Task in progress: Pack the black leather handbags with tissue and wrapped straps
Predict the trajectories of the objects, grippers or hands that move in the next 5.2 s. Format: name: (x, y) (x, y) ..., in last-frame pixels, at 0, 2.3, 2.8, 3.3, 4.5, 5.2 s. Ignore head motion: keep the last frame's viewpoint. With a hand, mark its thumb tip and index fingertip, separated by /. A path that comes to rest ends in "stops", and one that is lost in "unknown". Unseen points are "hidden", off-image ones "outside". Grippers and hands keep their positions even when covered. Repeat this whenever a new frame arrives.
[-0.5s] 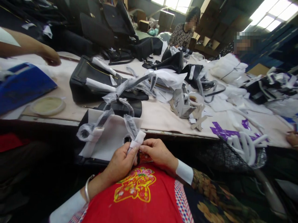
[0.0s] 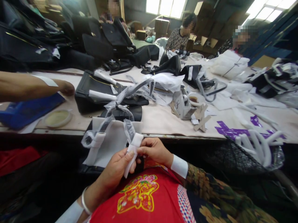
black leather handbag with flap: (112, 141) (193, 172) (157, 144) (140, 149) (138, 152) (139, 154)
left hand: (134, 151)/(138, 158) (185, 156)/(159, 105) (154, 133)/(153, 133) (119, 123)/(121, 123) (124, 120)/(128, 131) (130, 129)/(135, 123)

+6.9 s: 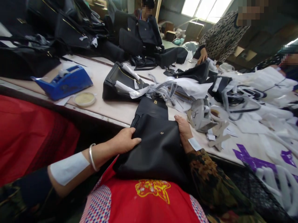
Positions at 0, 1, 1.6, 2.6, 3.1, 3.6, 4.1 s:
black leather handbag with flap: (154, 144) (151, 144) (155, 145) (155, 129) (153, 121) (157, 121) (157, 121)
white tissue paper sheet: hidden hidden hidden hidden (195, 84) (183, 97) (170, 127)
right hand: (175, 114)/(175, 118) (169, 138)/(166, 127) (178, 160)/(182, 148) (172, 159)/(173, 158) (207, 90)/(210, 90) (176, 112)/(173, 108) (192, 114)/(202, 97)

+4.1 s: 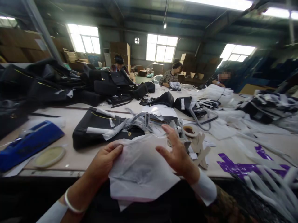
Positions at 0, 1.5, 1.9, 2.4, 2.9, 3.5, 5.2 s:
black leather handbag with flap: (140, 209) (127, 204) (126, 201) (127, 202) (131, 200) (131, 199) (130, 169)
white tissue paper sheet: (141, 168) (131, 168) (131, 170) (126, 173) (132, 171) hidden (126, 165)
left hand: (127, 146)/(128, 147) (136, 183)/(137, 158) (131, 188)/(135, 154) (115, 188)/(114, 160) (140, 189)/(139, 157) unknown
right hand: (155, 149)/(160, 131) (127, 187)/(130, 159) (135, 170)/(139, 150) (131, 175)/(138, 153) (141, 172)/(144, 154) (157, 172)/(151, 175) (193, 163)/(199, 154)

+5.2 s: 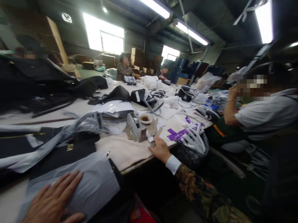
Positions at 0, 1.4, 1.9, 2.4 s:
black leather handbag with flap: (79, 192) hidden hidden outside
white tissue paper sheet: (74, 189) hidden hidden (82, 196)
right hand: (152, 147)/(155, 138) (199, 131)/(201, 131) unknown

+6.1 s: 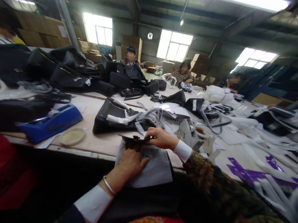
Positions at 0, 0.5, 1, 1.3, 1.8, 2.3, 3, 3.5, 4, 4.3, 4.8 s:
black leather handbag with flap: (144, 183) (139, 188) (143, 184) (142, 186) (140, 188) (138, 190) (139, 191) (139, 193) (146, 197) (146, 198) (146, 196)
white tissue paper sheet: (147, 166) (143, 170) (145, 164) (146, 166) (145, 172) (138, 174) (141, 177) (142, 180) (148, 181) (147, 185) (146, 182)
left hand: (148, 157)/(144, 144) (147, 158)/(142, 145) (146, 163)/(143, 149) (145, 163)/(143, 146) (140, 174)/(142, 156) (122, 173)/(117, 165) (133, 181)/(132, 169) (134, 178)/(132, 173) (144, 173)/(143, 168) (143, 178)/(142, 173) unknown
right hand: (148, 140)/(145, 139) (140, 144)/(139, 144) (145, 135)/(146, 135) (144, 140)/(144, 140) (147, 159)/(140, 155) (144, 167)/(140, 162) (141, 176)/(139, 173) (147, 179)/(141, 172) (152, 168)/(148, 167) (151, 170)/(147, 170) (152, 174)/(147, 171)

